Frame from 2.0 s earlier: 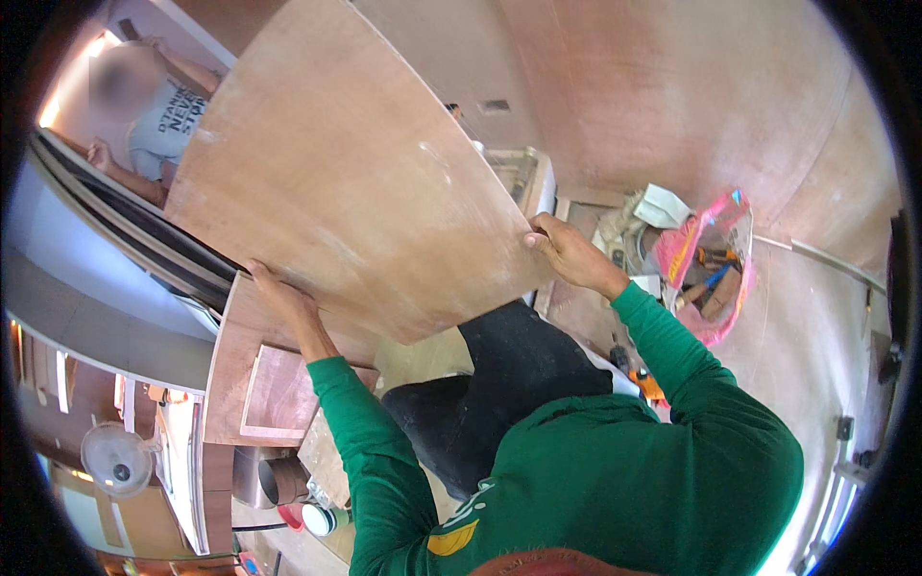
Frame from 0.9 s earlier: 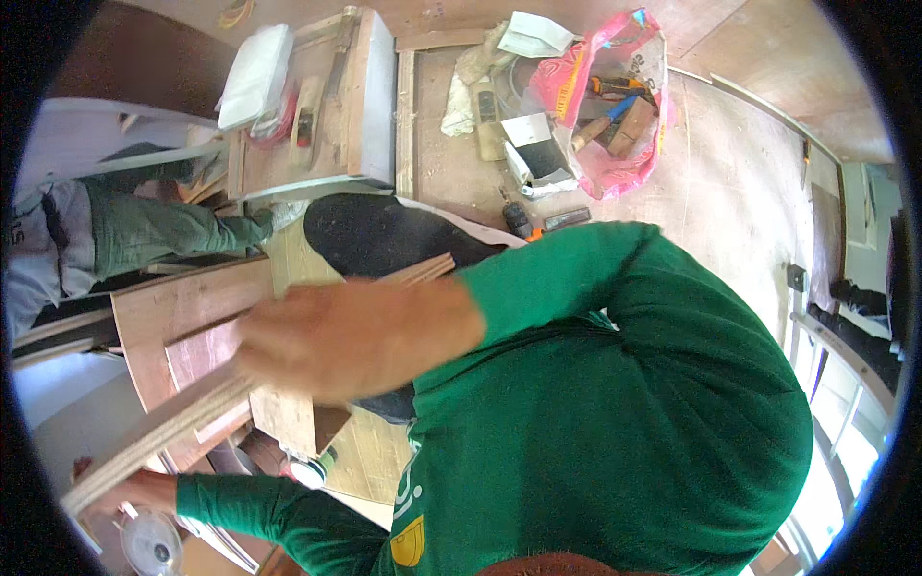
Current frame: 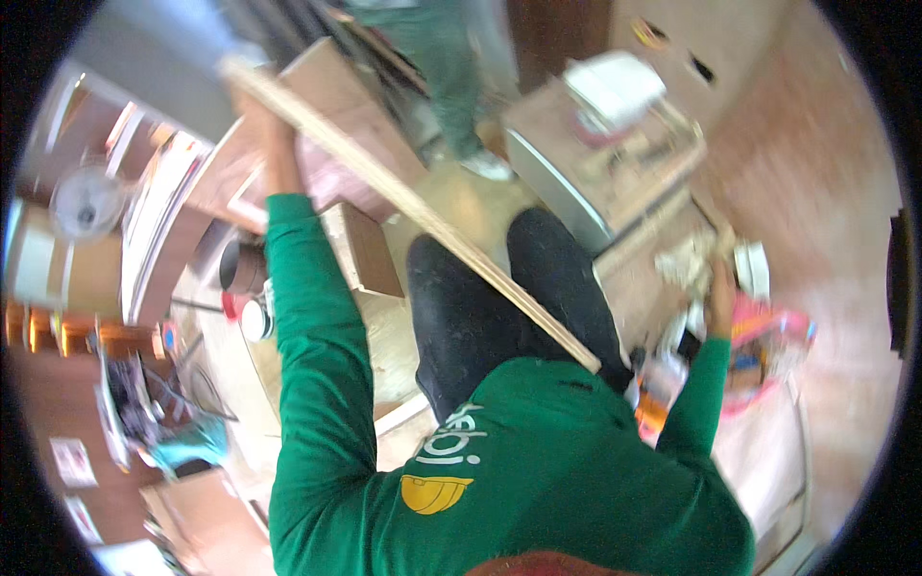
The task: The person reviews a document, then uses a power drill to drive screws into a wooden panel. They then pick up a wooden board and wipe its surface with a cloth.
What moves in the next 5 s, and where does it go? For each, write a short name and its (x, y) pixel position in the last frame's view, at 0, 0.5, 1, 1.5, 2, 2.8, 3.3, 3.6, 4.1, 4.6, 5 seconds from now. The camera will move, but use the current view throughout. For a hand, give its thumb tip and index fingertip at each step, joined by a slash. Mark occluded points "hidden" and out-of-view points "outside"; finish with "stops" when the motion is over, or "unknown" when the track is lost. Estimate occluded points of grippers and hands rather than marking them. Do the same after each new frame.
plywood panel: (411, 209) (404, 206) (432, 219) (422, 220) (446, 224) (421, 204) (443, 233) (429, 211) (402, 189) (422, 218) (420, 230)
wooden hand plane: (723, 248) (304, 264) (175, 152) (319, 223) (283, 187) (475, 236) (437, 185) (512, 260) (506, 252) (523, 270) (624, 325)
left hand: (245, 82)/(258, 83) (208, 88)/(249, 69) (239, 92)/(241, 96) (234, 89)/(256, 89) (215, 100)/(241, 82) (243, 88)/(254, 75) (256, 72)/(267, 69) (254, 77)/(259, 69) (277, 75)/(275, 78) (275, 95)/(274, 100) (266, 88)/(277, 92)
right hand: (718, 259)/(713, 251) (413, 247)/(406, 150) (205, 119)/(229, 67) (391, 233)/(402, 165) (351, 194)/(364, 136) (494, 270)/(505, 215) (456, 227)/(477, 184) (526, 295)/(539, 251) (514, 290)/(528, 237) (536, 307)/(547, 262) (622, 358)/(638, 316)

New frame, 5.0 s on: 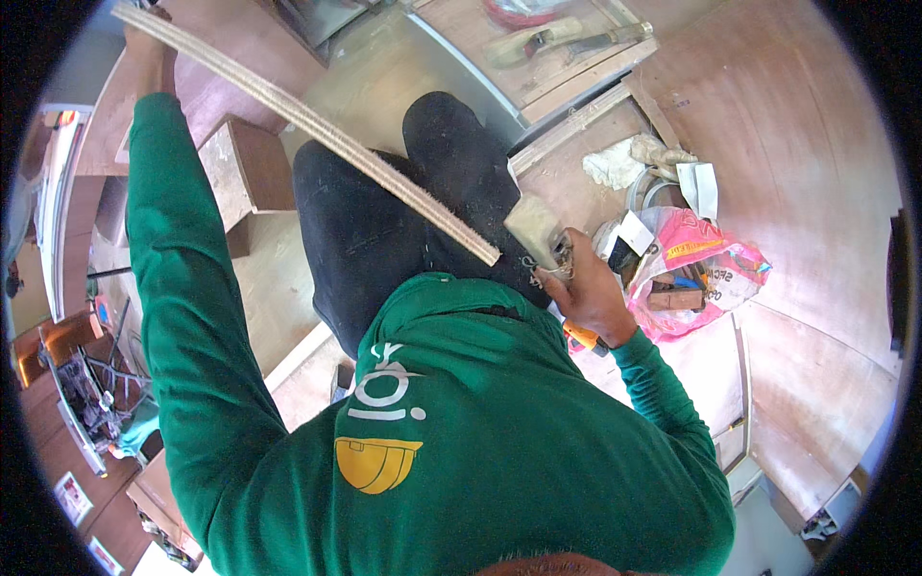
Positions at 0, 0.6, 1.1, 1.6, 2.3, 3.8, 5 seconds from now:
plywood panel: (317, 130) (293, 146) (297, 145) (287, 153) (282, 154) (296, 96) (321, 124)
wooden hand plane: (546, 240) (615, 170) (568, 162) (561, 164) (562, 167) hidden (313, 112)
left hand: (146, 12)/(158, 12) (120, 53)/(133, 46) (128, 50)/(143, 44) (116, 59)/(134, 49) (115, 61)/(132, 48) (112, 33)/(133, 11) (125, 15)/(131, 6)
right hand: (543, 277)/(564, 230) (629, 172)/(614, 173) (576, 168)/(578, 168) (574, 169)/(579, 164) (600, 167)/(613, 155) unknown

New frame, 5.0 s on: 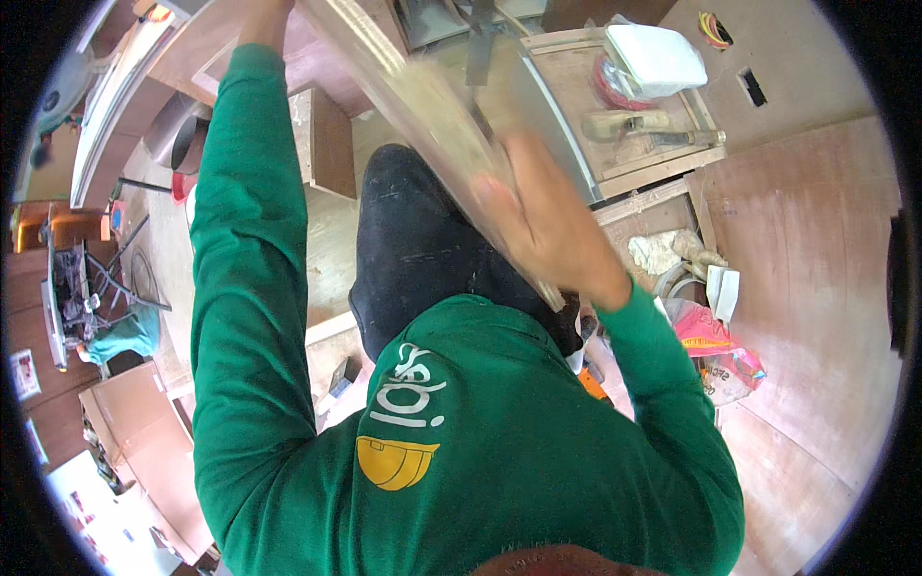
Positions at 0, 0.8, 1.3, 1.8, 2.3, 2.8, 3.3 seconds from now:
plywood panel: (411, 130) (420, 156) (387, 112) (375, 137) (354, 98) (352, 129) (347, 109)
wooden hand plane: (454, 130) (407, 19) (538, 232) outside (469, 157) (503, 216) (507, 198)
right hand: (479, 177)/(501, 158) (418, 74)/(428, 52) (551, 279)/(557, 258) (352, 17)/(362, 24) (501, 204)/(499, 186) (530, 265)/(529, 236) (535, 261)/(539, 233)

